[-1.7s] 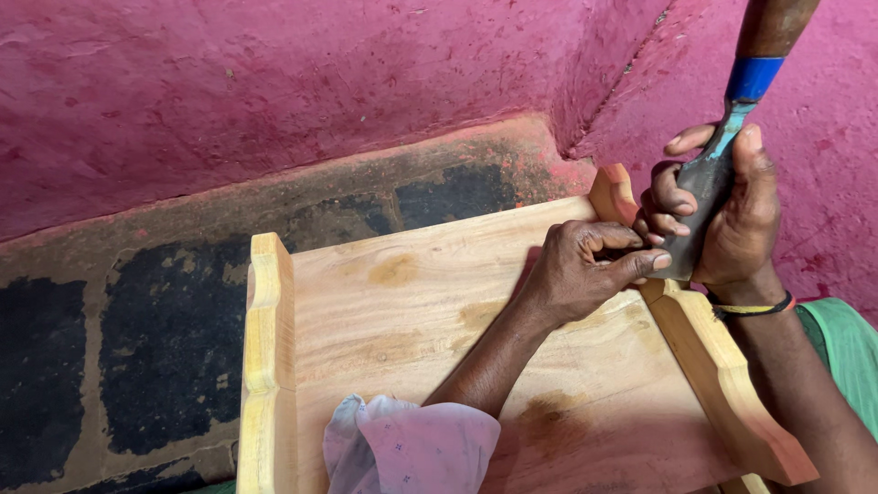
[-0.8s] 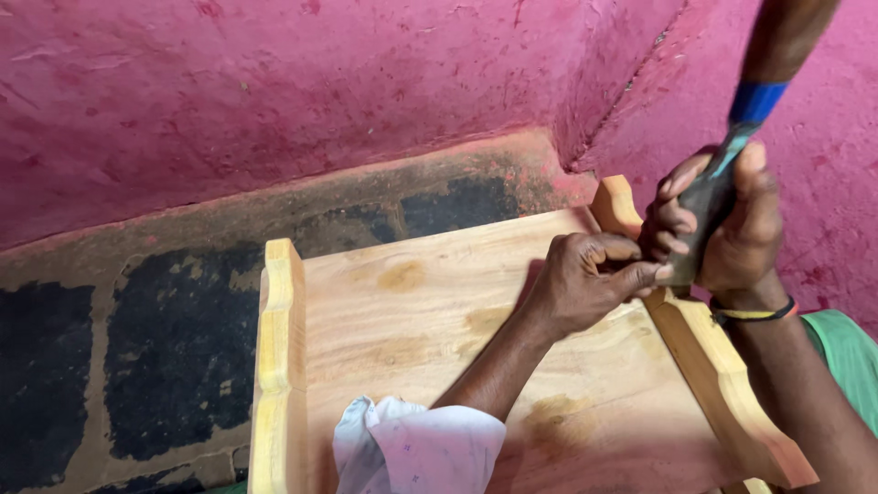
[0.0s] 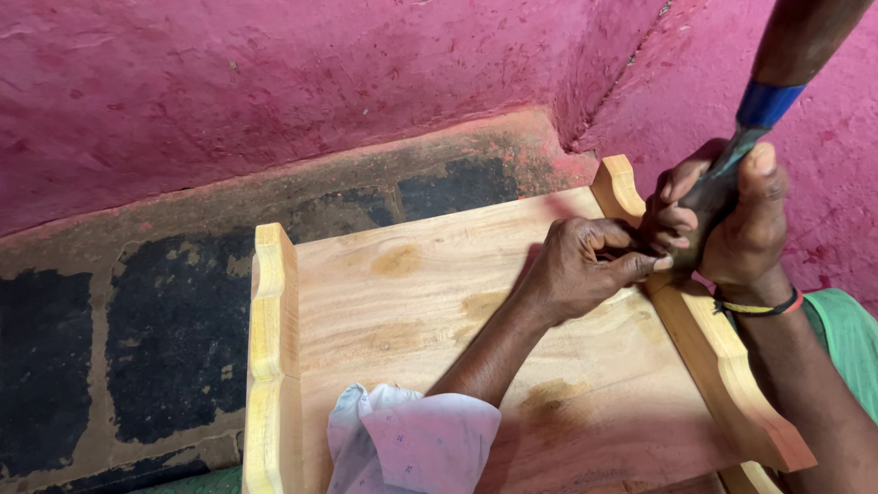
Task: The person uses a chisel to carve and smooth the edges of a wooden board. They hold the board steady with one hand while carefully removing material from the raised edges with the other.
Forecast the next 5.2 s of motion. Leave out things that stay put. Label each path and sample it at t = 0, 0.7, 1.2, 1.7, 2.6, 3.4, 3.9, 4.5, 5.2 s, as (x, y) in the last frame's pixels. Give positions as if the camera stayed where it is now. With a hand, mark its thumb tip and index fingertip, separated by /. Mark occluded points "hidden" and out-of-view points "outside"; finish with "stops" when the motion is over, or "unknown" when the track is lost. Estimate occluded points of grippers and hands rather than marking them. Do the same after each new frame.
wide chisel with wooden handle and blue collar: (741, 141) (741, 146) (735, 148) (833, 142) (745, 153) (736, 158) (781, 154) (790, 152) (647, 133)
pale wooden board with carved raised edges: (480, 372) (481, 377) (492, 377) (494, 382) (523, 363) stops
left hand: (659, 266)/(666, 255) (652, 268)/(644, 263) (661, 279)/(663, 269) (653, 243)/(651, 246) (673, 282)/(653, 215) (674, 283)/(658, 217) (673, 279)/(659, 215) (657, 274)/(655, 215) (642, 231)/(637, 234)
right hand: (777, 160)/(682, 211) (782, 162)/(681, 212) (756, 176)/(671, 218) (852, 148)/(798, 144) (774, 156)/(718, 164) (761, 159)/(717, 171) (798, 166)/(737, 177) (811, 167)/(738, 181) (629, 135)/(622, 144)

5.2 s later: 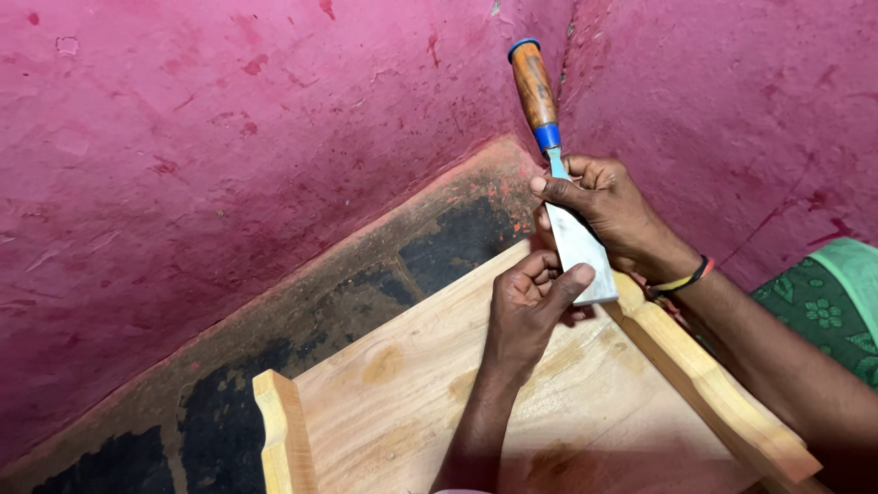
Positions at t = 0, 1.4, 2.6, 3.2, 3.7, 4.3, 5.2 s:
wide chisel with wooden handle and blue collar: (560, 173) (555, 170) (552, 172) (549, 172) (542, 183) (560, 163) (545, 177)
left hand: (583, 273)/(586, 269) (608, 289)/(602, 288) (609, 292)/(604, 290) (611, 298)/(607, 296) (615, 308)/(611, 310) (605, 284)/(596, 302) (612, 295)/(601, 304)
right hand: (542, 182)/(543, 187) (575, 158)/(545, 201) (569, 164)/(548, 207) (568, 175)/(546, 216) (560, 202)/(545, 233) (572, 163)/(544, 195) (568, 179)/(548, 222)

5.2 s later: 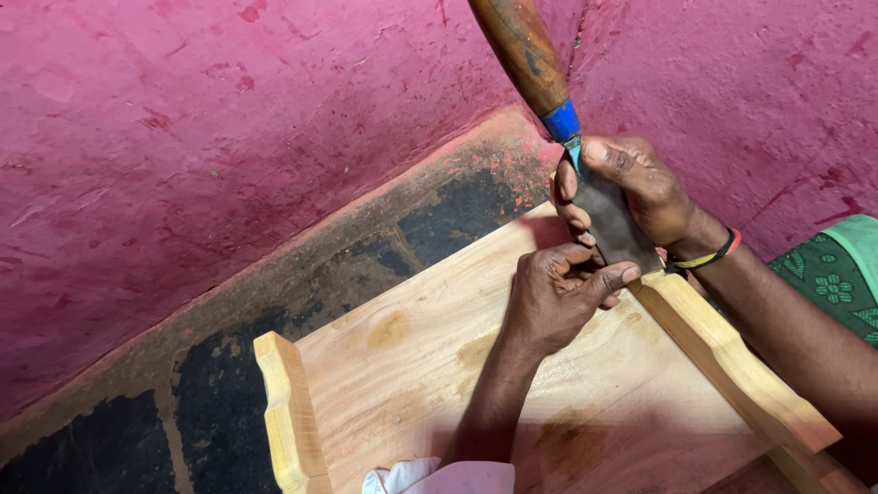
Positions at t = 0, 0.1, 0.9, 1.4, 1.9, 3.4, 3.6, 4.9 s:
wide chisel with wooden handle and blue collar: (572, 144) (569, 145) (561, 148) (554, 152) (557, 158) (551, 188) (614, 151) (699, 97)
left hand: (632, 270)/(619, 280) (636, 271)/(621, 280) (634, 279)/(621, 288) (631, 276)/(618, 275) (635, 279)/(621, 278) (653, 297)/(629, 297) (605, 242)/(616, 265) (590, 260)/(593, 238)
right hand: (598, 146)/(572, 192) (593, 150)/(571, 193) (579, 157)/(560, 192) (575, 139)/(558, 199) (583, 153)/(569, 207) (571, 187)/(563, 223) (618, 133)/(602, 156) (698, 95)/(673, 109)

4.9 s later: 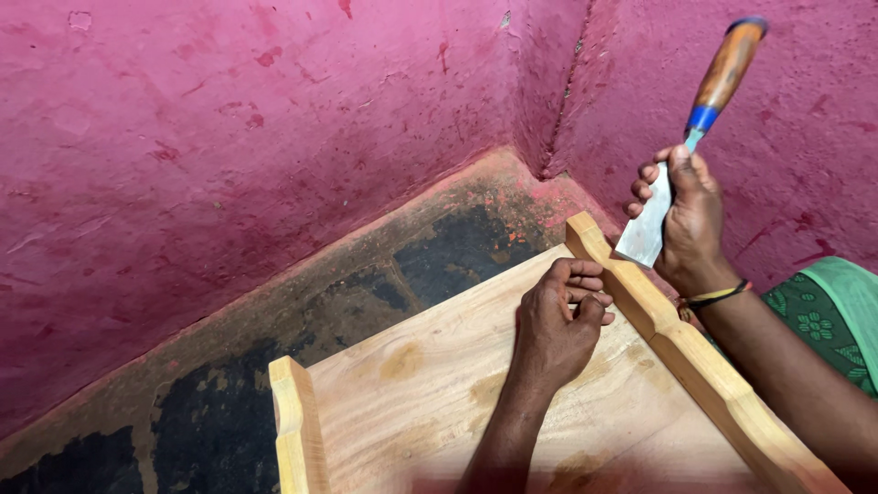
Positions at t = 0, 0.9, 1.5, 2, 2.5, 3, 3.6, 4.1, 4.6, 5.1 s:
wide chisel with wooden handle and blue collar: (690, 144) (636, 130) (650, 137) (653, 133) (649, 146) (656, 142) (665, 132) (665, 131) (665, 124) (651, 131)
left hand: (593, 294)/(595, 272) (595, 284)/(581, 251) (616, 280)/(567, 241) (627, 291)/(543, 229) (592, 267)/(576, 239) (571, 180)/(584, 210) (584, 189)/(590, 211) (586, 189)/(590, 213) (586, 191)/(591, 214) (592, 200)/(594, 212)
right hand: (689, 143)/(666, 154) (634, 123)/(616, 139) (653, 125)/(632, 142) (653, 124)/(633, 139) (648, 132)/(631, 149) (659, 135)/(636, 148) (667, 125)/(643, 138) (666, 125)/(644, 136) (665, 119)/(642, 134) (646, 124)/(634, 141)

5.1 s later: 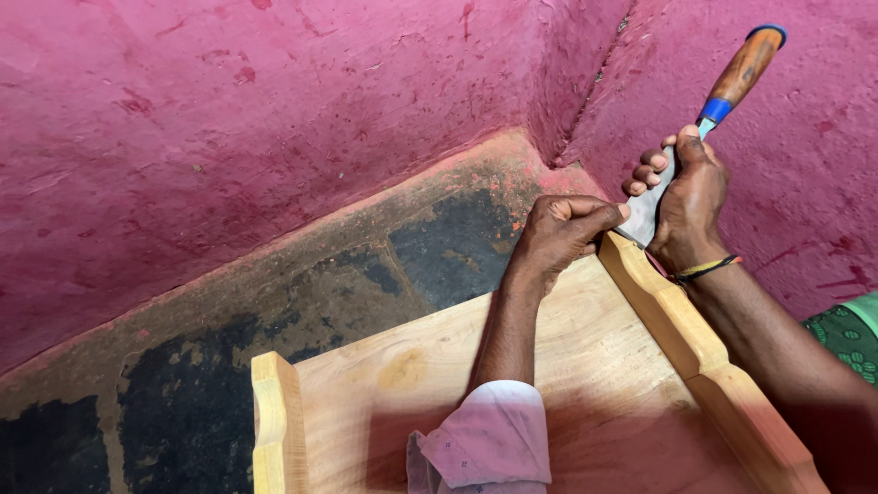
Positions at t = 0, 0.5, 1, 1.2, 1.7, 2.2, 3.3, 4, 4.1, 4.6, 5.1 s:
wide chisel with wooden handle and blue collar: (698, 136) (699, 140) (714, 139) (713, 137) (708, 139) (702, 148) (690, 150) (688, 144) (682, 143) (674, 152) (679, 154)
pale wooden board with carved raised edges: (517, 449) (512, 450) (514, 453) (514, 454) (514, 454) (511, 454) (503, 451) (498, 456) (500, 455) (497, 461) (488, 460)
left hand: (624, 209)/(624, 222) (627, 216)/(629, 221) (633, 206)/(625, 231) (631, 207)/(625, 228) (626, 217)/(625, 224) (629, 228)/(628, 229) (631, 217)/(628, 228) (626, 219)/(615, 232) (627, 223)/(617, 236) (626, 232)/(619, 242) (636, 249)/(627, 254)
right hand: (694, 127)/(676, 145) (698, 132)/(680, 146) (714, 127)/(689, 141) (714, 125)/(688, 141) (699, 132)/(679, 148) (693, 135)/(678, 153) (688, 137)/(670, 154) (680, 135)/(663, 156) (674, 136)/(659, 155) (662, 144)/(650, 162) (672, 153)/(658, 169)

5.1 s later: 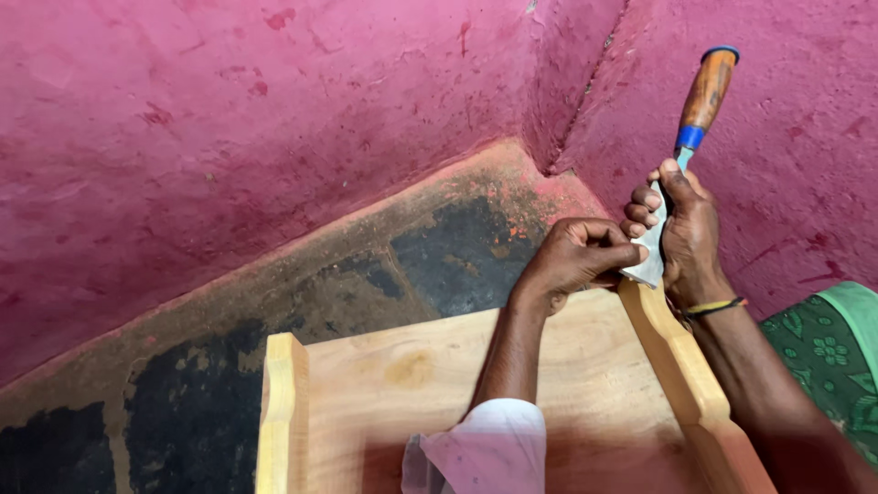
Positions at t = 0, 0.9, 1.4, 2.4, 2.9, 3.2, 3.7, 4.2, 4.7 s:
wide chisel with wooden handle and blue collar: (679, 166) (712, 152) (669, 190) (656, 204) (645, 205) (644, 202) (646, 205) (641, 191) (625, 200)
pale wooden board with carved raised edges: (499, 465) (499, 466) (491, 482) (493, 490) (485, 491) stops
left hand: (641, 257)/(632, 262) (641, 251)/(623, 259) (635, 286)/(616, 289) (640, 305)/(624, 306) (640, 297)/(620, 300) (639, 301)/(619, 304) (640, 301)/(624, 306) (639, 295)/(625, 301) (635, 302)/(626, 303)
right hand: (673, 165)/(659, 181) (701, 153)/(680, 172) (662, 188)/(650, 203) (644, 206)/(635, 223) (642, 199)/(630, 220) (637, 201)/(627, 220) (640, 209)/(632, 230) (635, 195)/(625, 215) (616, 209)/(611, 230)

